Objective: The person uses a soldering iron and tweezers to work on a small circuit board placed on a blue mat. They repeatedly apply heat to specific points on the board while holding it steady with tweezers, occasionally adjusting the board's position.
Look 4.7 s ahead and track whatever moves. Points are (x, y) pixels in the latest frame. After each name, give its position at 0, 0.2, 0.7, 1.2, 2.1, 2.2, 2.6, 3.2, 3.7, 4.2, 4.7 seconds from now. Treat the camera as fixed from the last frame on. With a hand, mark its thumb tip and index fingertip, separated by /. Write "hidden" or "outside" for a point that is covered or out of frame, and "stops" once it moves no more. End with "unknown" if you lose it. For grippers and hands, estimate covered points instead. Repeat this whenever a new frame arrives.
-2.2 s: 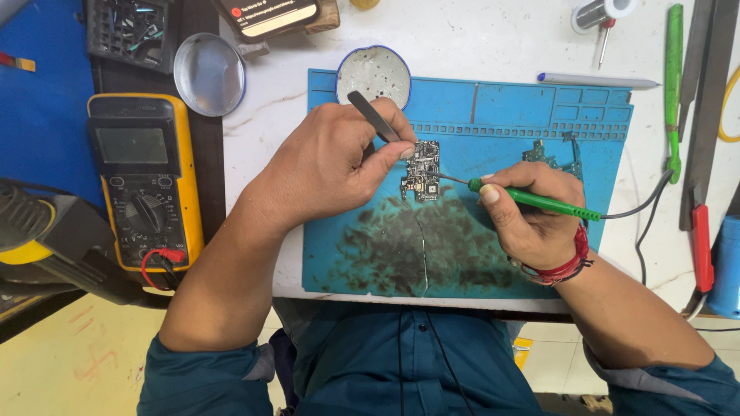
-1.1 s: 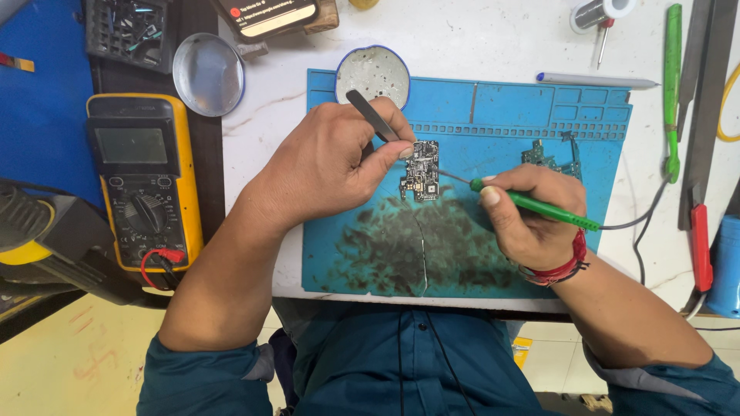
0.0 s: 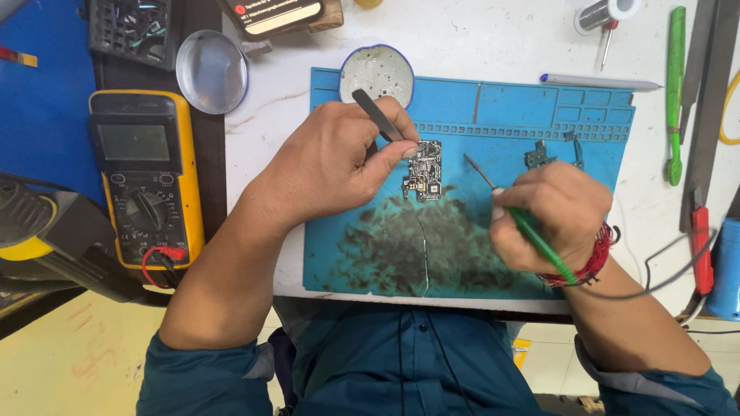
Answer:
green soldering iron: (520, 222) (517, 225) (537, 209) (526, 192) (531, 183) stops
right hand: (504, 201)/(506, 194) (502, 206)/(504, 201) (522, 180)/(528, 191) (495, 189)/(506, 175) (504, 180)/(504, 174) (504, 180)/(504, 174) (503, 179)/(504, 174) (500, 182)/(501, 176) stops

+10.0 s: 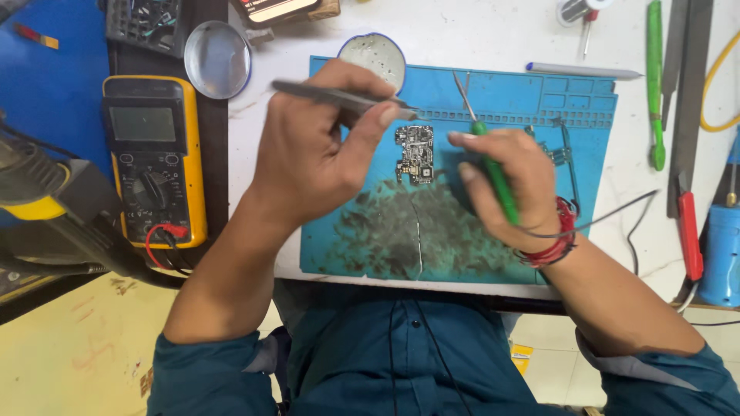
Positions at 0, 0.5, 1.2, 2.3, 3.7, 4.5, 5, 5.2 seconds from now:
green soldering iron: (488, 159) (443, 165) (436, 168) (443, 190) (489, 227) stops
metal tweezers: (343, 101) (315, 203) (322, 190) (326, 214) (340, 217) stops
small black circuit board: (416, 154) (408, 161) (391, 172) (400, 197) stops
left hand: (389, 113)/(380, 106) (335, 196)/(332, 185) (351, 179)/(349, 170) (359, 208)/(354, 192) (369, 206)/(368, 197) stops
right hand: (471, 166)/(467, 139) (437, 187)/(426, 157) (415, 194)/(422, 154) (424, 210)/(431, 178) (459, 216)/(466, 210) stops

